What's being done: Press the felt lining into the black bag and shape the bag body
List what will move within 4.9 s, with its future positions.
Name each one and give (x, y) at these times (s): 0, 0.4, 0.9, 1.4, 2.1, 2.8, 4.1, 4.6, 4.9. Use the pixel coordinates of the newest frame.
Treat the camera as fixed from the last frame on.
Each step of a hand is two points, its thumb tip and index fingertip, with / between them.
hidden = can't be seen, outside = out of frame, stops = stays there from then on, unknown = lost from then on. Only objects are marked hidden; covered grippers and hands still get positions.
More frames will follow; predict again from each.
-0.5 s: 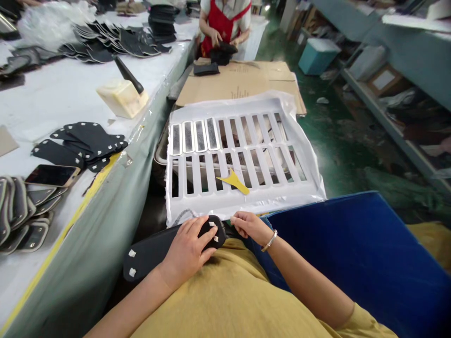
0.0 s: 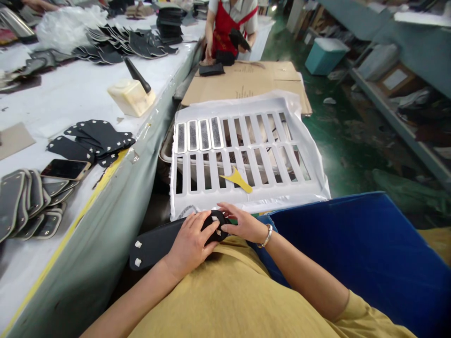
black oblong bag panel with white tabs: (180, 241) (179, 242) (184, 237) (179, 234) (176, 236) (172, 235) (162, 240) (167, 241) (170, 242)
left hand: (213, 240)/(218, 222) (200, 247)/(204, 221) (200, 247)/(207, 224) (189, 249)/(193, 220) (189, 250)/(191, 219) (120, 253)/(124, 263) (125, 256)/(119, 266) (121, 262)/(126, 245) (124, 257)/(127, 241)
right hand: (224, 229)/(218, 206) (222, 229)/(213, 211) (218, 238)/(211, 212) (219, 240)/(207, 210) (213, 245)/(201, 211) (173, 253)/(164, 224) (144, 259)/(135, 236) (144, 263)/(134, 241) (142, 264)/(135, 237)

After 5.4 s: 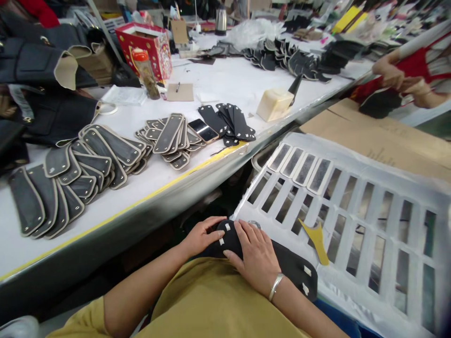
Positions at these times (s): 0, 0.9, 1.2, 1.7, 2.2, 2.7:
black oblong bag panel with white tabs: (265, 257) (260, 258) (264, 258) (268, 260) (273, 258) (273, 264)
left hand: (224, 234)/(228, 220) (226, 231)/(228, 222) (226, 241)/(228, 222) (242, 259)/(251, 242) (252, 265)/(256, 244) (249, 266)/(253, 249)
right hand: (228, 250)/(234, 224) (267, 281)/(268, 252) (265, 282)/(259, 260) (266, 289)/(261, 263) (261, 270)/(270, 239) (285, 299)/(290, 265)

